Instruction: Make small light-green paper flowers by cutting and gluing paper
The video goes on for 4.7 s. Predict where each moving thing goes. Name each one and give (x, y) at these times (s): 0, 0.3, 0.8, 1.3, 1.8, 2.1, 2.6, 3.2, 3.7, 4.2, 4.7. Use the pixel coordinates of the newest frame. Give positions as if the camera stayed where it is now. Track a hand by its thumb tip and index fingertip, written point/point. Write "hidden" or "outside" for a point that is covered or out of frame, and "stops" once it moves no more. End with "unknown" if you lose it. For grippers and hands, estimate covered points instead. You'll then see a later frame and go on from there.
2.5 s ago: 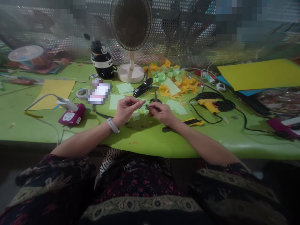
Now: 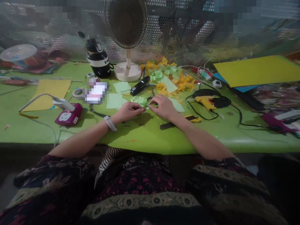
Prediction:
yellow hot glue gun: (205, 101) (205, 101) (205, 101) (205, 101) (205, 101) (205, 101) (205, 101) (205, 101) (204, 100) (218, 93) (214, 69)
small light-green paper petal piece: (146, 109) (145, 116) hidden hidden hidden hidden hidden hidden hidden hidden hidden
light-green paper flower: hidden hidden (137, 97) (142, 100) (144, 101) stops
left hand: (146, 111)/(143, 114) (146, 116)/(144, 117) (137, 97)/(137, 94) (140, 101)/(138, 95) (143, 104)/(140, 102) (145, 105)/(139, 104) (144, 104)/(139, 104) (145, 105)/(139, 105) (145, 105)/(140, 106) (145, 105)/(139, 105) (145, 104)/(137, 104)
right hand: (147, 105)/(150, 105) (149, 106)/(150, 107) (151, 103)/(150, 104) (149, 105)/(149, 105) (149, 104)/(150, 104) (149, 104)/(150, 104) (149, 104)/(150, 103) (156, 96)/(157, 93) (202, 106)/(206, 104) (213, 100)/(218, 97) (198, 79)/(201, 79)

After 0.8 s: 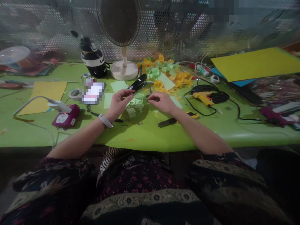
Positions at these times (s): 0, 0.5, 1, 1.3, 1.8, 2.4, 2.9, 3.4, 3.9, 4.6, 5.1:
yellow hot glue gun: (203, 97) (203, 97) (203, 97) (203, 97) (203, 97) (203, 97) (202, 96) (215, 88) (209, 64) (164, 92) (159, 98)
light-green paper flower: (135, 96) (139, 99) (141, 100) (142, 101) (142, 101) (143, 101) (144, 101) (142, 101) (142, 100) (139, 97) (136, 96)
left hand: (134, 96)/(134, 93) (137, 100)/(135, 94) (140, 103)/(137, 101) (142, 104)/(137, 103) (141, 103)/(136, 103) (142, 103)/(137, 104) (142, 103)/(138, 105) (142, 104)/(136, 104) (142, 102)/(135, 103) (139, 99)/(132, 100) (140, 100)/(132, 100)
right hand: (148, 101)/(148, 102) (146, 103)/(147, 103) (147, 102)/(148, 102) (146, 103)/(148, 102) (147, 102)/(148, 101) (153, 94)/(154, 91) (200, 103)/(204, 100) (211, 95)/(216, 93) (194, 75)/(197, 75) (156, 104)/(160, 102) (152, 109)/(156, 107)

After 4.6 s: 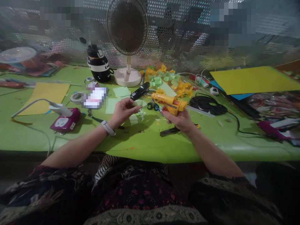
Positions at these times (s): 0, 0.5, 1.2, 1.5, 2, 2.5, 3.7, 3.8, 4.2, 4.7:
yellow hot glue gun: (169, 103) (162, 107) (162, 107) (162, 107) (161, 108) (162, 108) (189, 91) (194, 86) (200, 103) (201, 105)
right hand: (159, 113)/(163, 111) (155, 118)/(159, 116) (155, 117)/(155, 114) (155, 117)/(153, 110) (155, 117)/(154, 111) (155, 116)/(155, 109) (177, 98)/(181, 97) (184, 94)/(190, 93) (197, 108)/(206, 104) unknown

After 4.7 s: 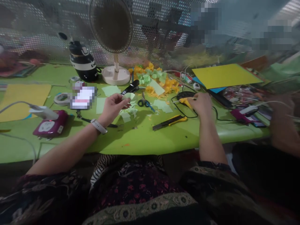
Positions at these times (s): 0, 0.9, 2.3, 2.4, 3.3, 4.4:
small light-green paper petal piece: (133, 111) (137, 116) (140, 110) (140, 108) (140, 102) (140, 102)
light-green paper flower: (130, 96) (129, 94) (130, 96) (130, 97) (135, 103) (136, 103)
left hand: (130, 99)/(124, 101) (127, 95)/(124, 99) (129, 97)/(126, 101) (131, 98)/(127, 102) (135, 109)/(134, 111) (135, 110)/(134, 110)

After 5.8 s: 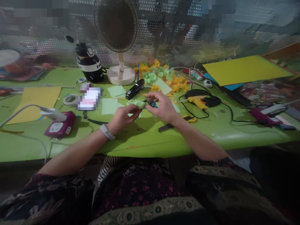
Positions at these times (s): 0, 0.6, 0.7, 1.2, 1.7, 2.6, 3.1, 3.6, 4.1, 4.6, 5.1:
light-green paper flower: (141, 104) (140, 100) (140, 100) (140, 102) (140, 102) (139, 103) (139, 104) (139, 104) (138, 99) (139, 100) (141, 101)
left hand: (141, 111)/(139, 112) (138, 108)/(137, 106) (138, 108)/(138, 106) (139, 110)/(139, 108) (139, 110)/(139, 107) (139, 108)/(137, 107) (141, 110)/(137, 110) (139, 109)/(137, 109) (136, 106)/(137, 104) (137, 106)/(138, 104) (139, 108)/(139, 107)
right hand: (146, 106)/(145, 98) (147, 101)/(147, 99) (144, 103)/(146, 100) (146, 103)/(147, 104) (146, 102)/(147, 102) (142, 106)/(144, 102) (142, 105)/(142, 104) (143, 106)/(142, 104) (148, 101)/(146, 99) (145, 104)/(143, 100) (146, 103)/(146, 102)

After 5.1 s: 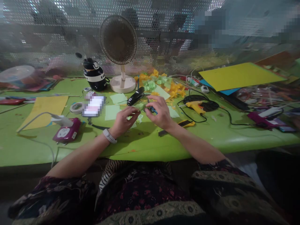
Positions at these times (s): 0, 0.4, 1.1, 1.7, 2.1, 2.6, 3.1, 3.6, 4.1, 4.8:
left hand: (139, 114)/(140, 112) (139, 114)/(139, 113) (139, 115)/(139, 113) (140, 115)/(140, 113) (140, 115)/(139, 114) (140, 115)/(140, 115) (141, 117)/(139, 117) (141, 117)/(139, 119) (140, 117)/(139, 119) (138, 109)/(137, 111)

